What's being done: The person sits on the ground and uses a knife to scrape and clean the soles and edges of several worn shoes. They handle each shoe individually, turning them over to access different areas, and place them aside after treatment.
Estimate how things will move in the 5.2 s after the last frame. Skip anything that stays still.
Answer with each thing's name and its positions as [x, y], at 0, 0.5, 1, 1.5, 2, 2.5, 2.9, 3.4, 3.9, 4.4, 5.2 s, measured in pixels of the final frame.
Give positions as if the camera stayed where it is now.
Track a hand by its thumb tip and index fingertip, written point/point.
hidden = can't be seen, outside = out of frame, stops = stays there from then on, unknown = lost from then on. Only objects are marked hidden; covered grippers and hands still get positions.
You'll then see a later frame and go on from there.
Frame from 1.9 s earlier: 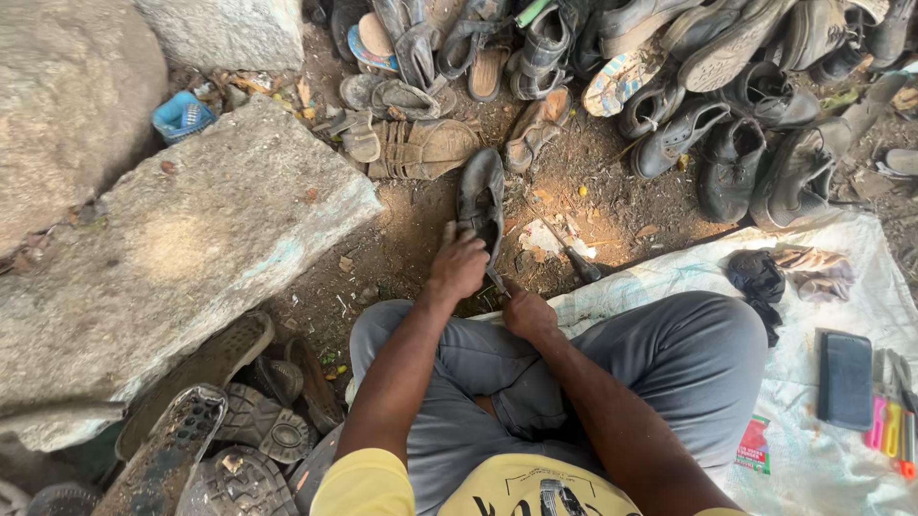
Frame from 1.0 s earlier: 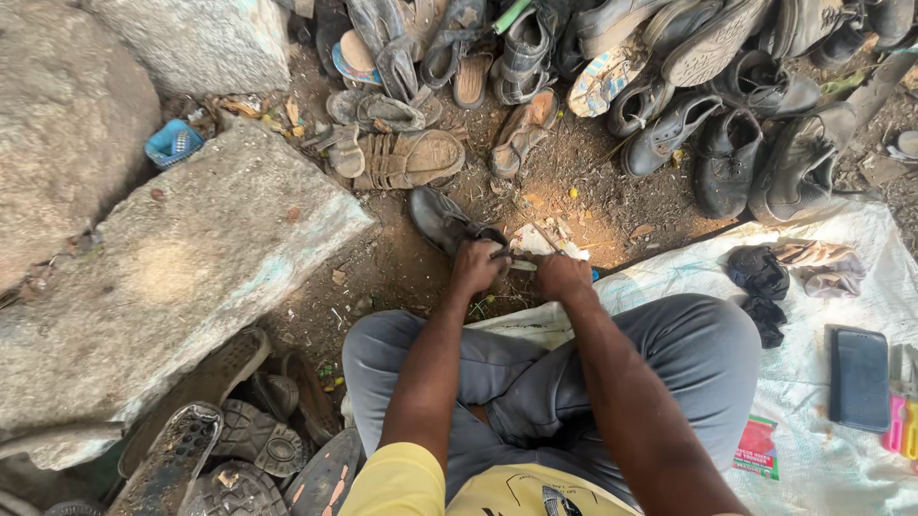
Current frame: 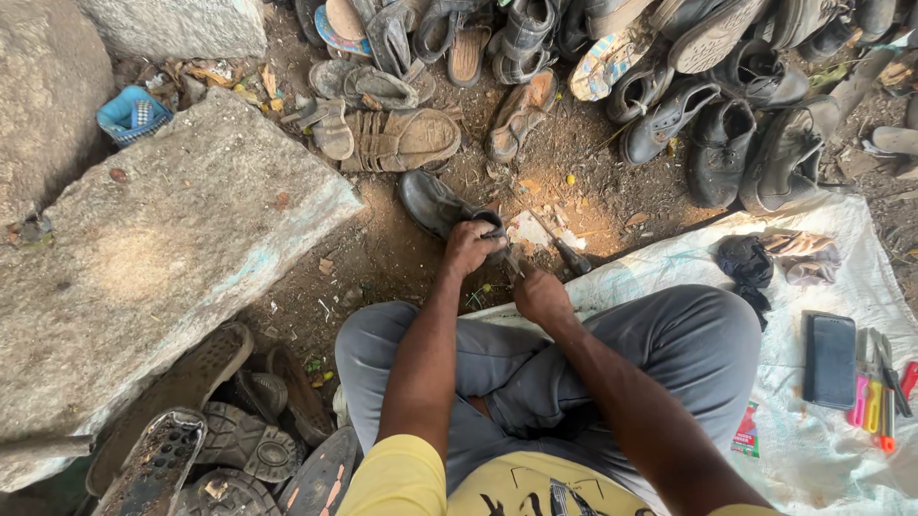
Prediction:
knife: [516, 268] [507, 269] [500, 268] [491, 265] [485, 261] [481, 258] [482, 253] [481, 259] [474, 261] [464, 280] [470, 266]
black shoe with perforated rubber sole: [443, 209] [441, 209] [438, 207] [438, 207] [438, 209] [413, 239] [427, 239] [437, 236] [441, 233] [445, 228] [446, 211]
left hand: [502, 244]/[497, 238] [501, 236]/[496, 233] [496, 227]/[493, 224] [488, 213]/[489, 213] [474, 203]/[478, 204] [461, 224]/[460, 224] [476, 233]/[461, 227] [474, 218]/[463, 223] [470, 211]/[458, 216] [450, 195]/[448, 213] [456, 250]/[444, 235]
right hand: [516, 277]/[520, 269] [511, 291]/[518, 278] [505, 293]/[510, 282] [488, 291]/[501, 281] [483, 288]/[497, 268] [485, 275]/[498, 272] [481, 262]/[485, 253] [480, 267]/[484, 253] [470, 263]/[475, 255] [464, 293]/[468, 279] [473, 279]/[479, 264]

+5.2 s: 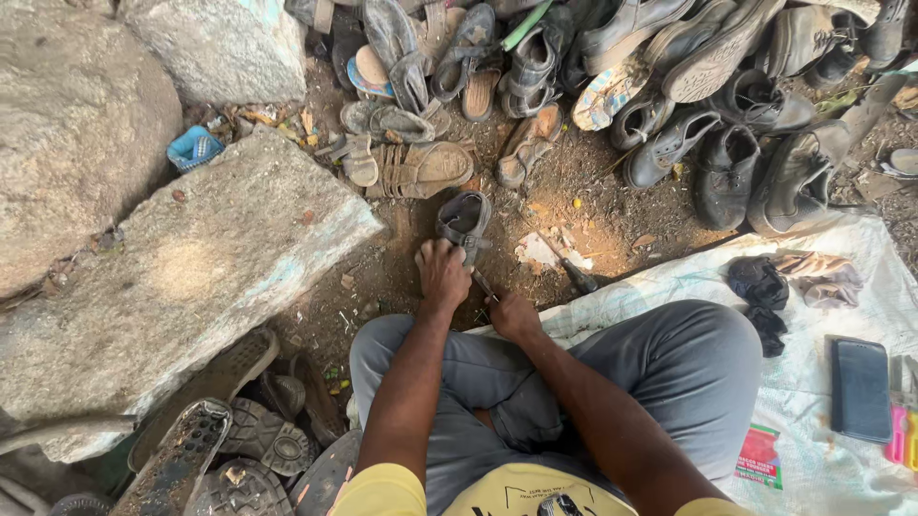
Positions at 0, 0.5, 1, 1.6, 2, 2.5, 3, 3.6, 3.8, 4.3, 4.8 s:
knife: [485, 287] [495, 274] [493, 305] [493, 315] [492, 302] [492, 324] [517, 296] [567, 175] outside [481, 254] [480, 260]
black shoe with perforated rubber sole: [460, 234] [470, 226] [472, 225] [479, 222] [482, 221] [491, 230] stops
black leather shoe upper: hidden hidden hidden hidden hidden hidden [459, 208] [444, 212] [441, 217] [432, 242] [435, 235]
dark insole: hidden hidden hidden hidden hidden hidden [491, 202] [539, 170] [889, 17] hidden hidden
left hand: [471, 271]/[460, 257] [487, 250]/[476, 246] [483, 240]/[476, 244] [490, 237]/[489, 241] [488, 234]/[486, 236] [478, 229]/[478, 234] [479, 229]/[465, 231] [452, 234]/[452, 209] [465, 244]/[461, 246] [457, 258]/[447, 261] [458, 254]/[454, 255]
right hand: [487, 299]/[494, 285] [492, 286]/[501, 288] [500, 323]/[509, 314] [495, 343]/[506, 326] [486, 316]/[500, 298] [491, 354]/[503, 324] [515, 314]/[529, 296] [569, 187]/[568, 182] [853, 59]/[846, 66] [488, 274]/[484, 256] [487, 273]/[490, 254]

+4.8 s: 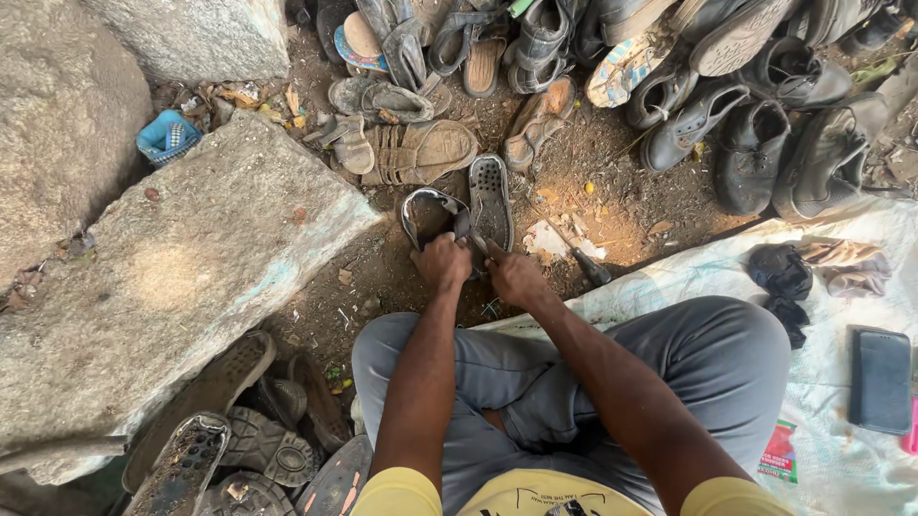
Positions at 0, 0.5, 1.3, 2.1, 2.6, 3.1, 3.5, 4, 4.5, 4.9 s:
knife: [485, 249] [483, 248] [475, 268] [487, 287] [508, 270] [522, 276] [512, 284] [504, 284] [497, 283] [498, 272]
black leather shoe upper: [436, 224] [440, 220] [446, 217] [439, 218] [426, 250] [459, 233] [459, 236] stops
left hand: [461, 243]/[456, 245] [473, 233]/[454, 233] [476, 232]/[454, 238] [469, 228]/[449, 210] [490, 275]/[485, 268] [526, 252]/[519, 246] [527, 248]/[518, 239] [523, 232]/[514, 227] [504, 212]/[505, 213] [474, 198]/[482, 203]
right hand: [492, 264]/[495, 243] [486, 262]/[486, 243] [488, 279]/[485, 265] [504, 302]/[499, 294] [514, 291]/[525, 278] [516, 295]/[525, 289] [504, 301]/[511, 298] [496, 298]/[510, 277] [489, 294]/[508, 273] [490, 289]/[500, 282]

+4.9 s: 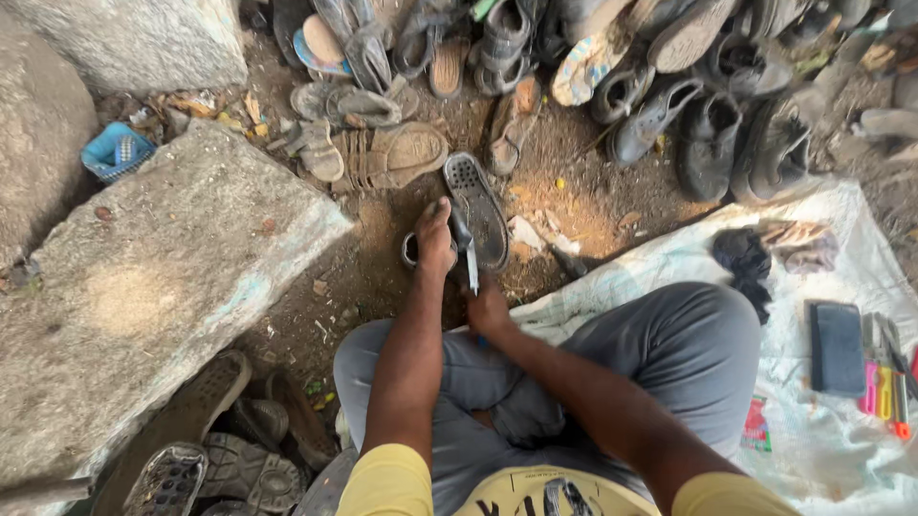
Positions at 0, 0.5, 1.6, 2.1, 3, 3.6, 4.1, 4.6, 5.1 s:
knife: [472, 272] [473, 264] [799, 84] [559, 147] [565, 144] [585, 153] [560, 136] [532, 156] [502, 215]
black shoe with perforated rubber sole: [478, 211] [475, 209] [475, 201] [443, 212] hidden hidden hidden hidden hidden
black leather shoe upper: [436, 239] [401, 222] [733, 131] hidden hidden hidden hidden hidden hidden
small dusty black strap shoe: [502, 49] [502, 49] [502, 49] [502, 49] [502, 49] [502, 49] [505, 29] [442, 220] [439, 218]
left hand: [443, 199]/[451, 203] [355, 193]/[370, 204] [474, 235]/[460, 244] [418, 227]/[415, 229] outside [477, 216]/[453, 198] [520, 37]/[493, 30] [450, 260]/[422, 243] [443, 243]/[417, 210]
right hand: [466, 290]/[475, 282] [471, 287]/[481, 277] [764, 106]/[790, 96] [557, 178]/[569, 153] [556, 188]/[571, 165] [575, 183]/[592, 162] [559, 165]/[569, 147] [532, 181]/[545, 158] [509, 240]/[514, 235]

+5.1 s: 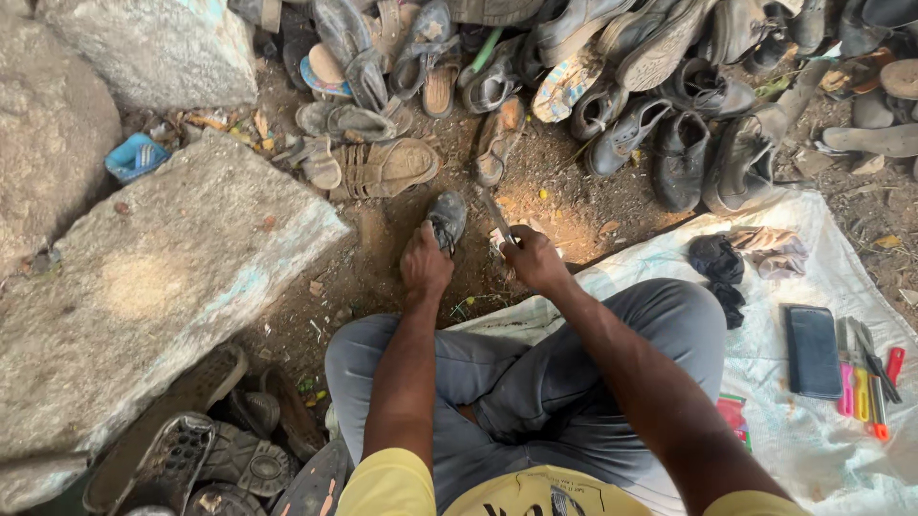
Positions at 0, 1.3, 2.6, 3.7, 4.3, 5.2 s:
knife: [501, 222] [479, 255] [471, 254] [476, 275] [489, 277] [482, 308]
small dusty black strap shoe: [443, 226] [447, 222] [457, 225] [465, 231] [471, 231] [470, 240]
left hand: [447, 250]/[423, 218] [448, 233]/[419, 217] [455, 235]/[432, 215] [465, 244]/[447, 208] [470, 234]/[462, 236] [490, 228]/[466, 232]
right hand: [506, 245]/[512, 242] [487, 265]/[494, 256] [476, 263]/[482, 258] [475, 279]/[476, 268] [487, 290]/[492, 281] [483, 323]/[490, 302]

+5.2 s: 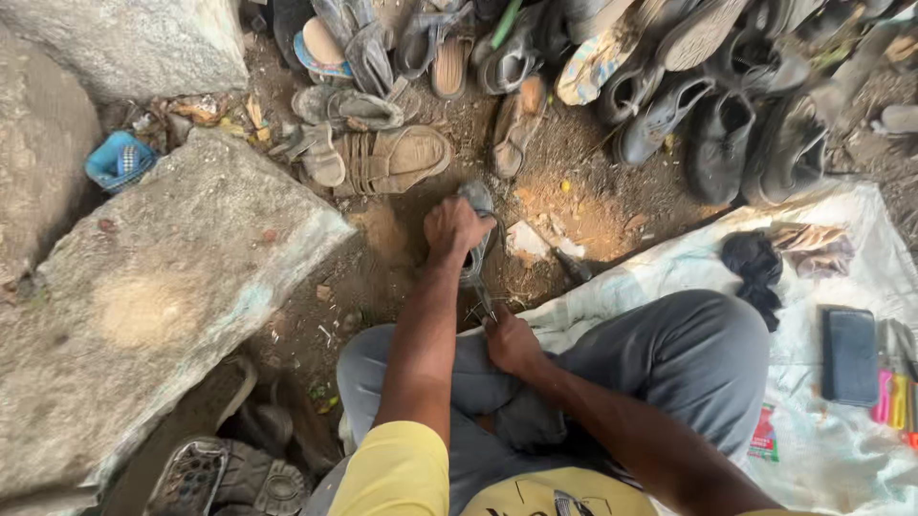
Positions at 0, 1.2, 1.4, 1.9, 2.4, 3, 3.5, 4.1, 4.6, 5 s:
knife: [485, 301] [488, 256] [488, 255] [482, 278] [485, 281] [479, 271] [475, 263] [477, 273] [477, 270] [488, 247]
small dusty black strap shoe: [473, 229] [436, 235] [426, 227] [426, 226] [430, 223] [431, 217] [427, 208] [431, 216] [429, 209] [426, 224]
left hand: [495, 214]/[468, 218] [453, 213]/[430, 189] [456, 214]/[442, 215] [458, 215]/[445, 223] [463, 211]/[448, 220] [464, 202]/[450, 219] [460, 189]/[449, 196] [461, 188]/[450, 211] [458, 181]/[449, 198] [471, 192]/[446, 201]
right hand: [486, 318]/[493, 294] [505, 253]/[517, 258] [502, 255]/[509, 261] [491, 294]/[498, 287] [498, 306]/[504, 287] [481, 286]/[490, 298] [476, 278]/[485, 277] [479, 289]/[484, 277] [477, 286]/[485, 274] [489, 263]/[499, 249]

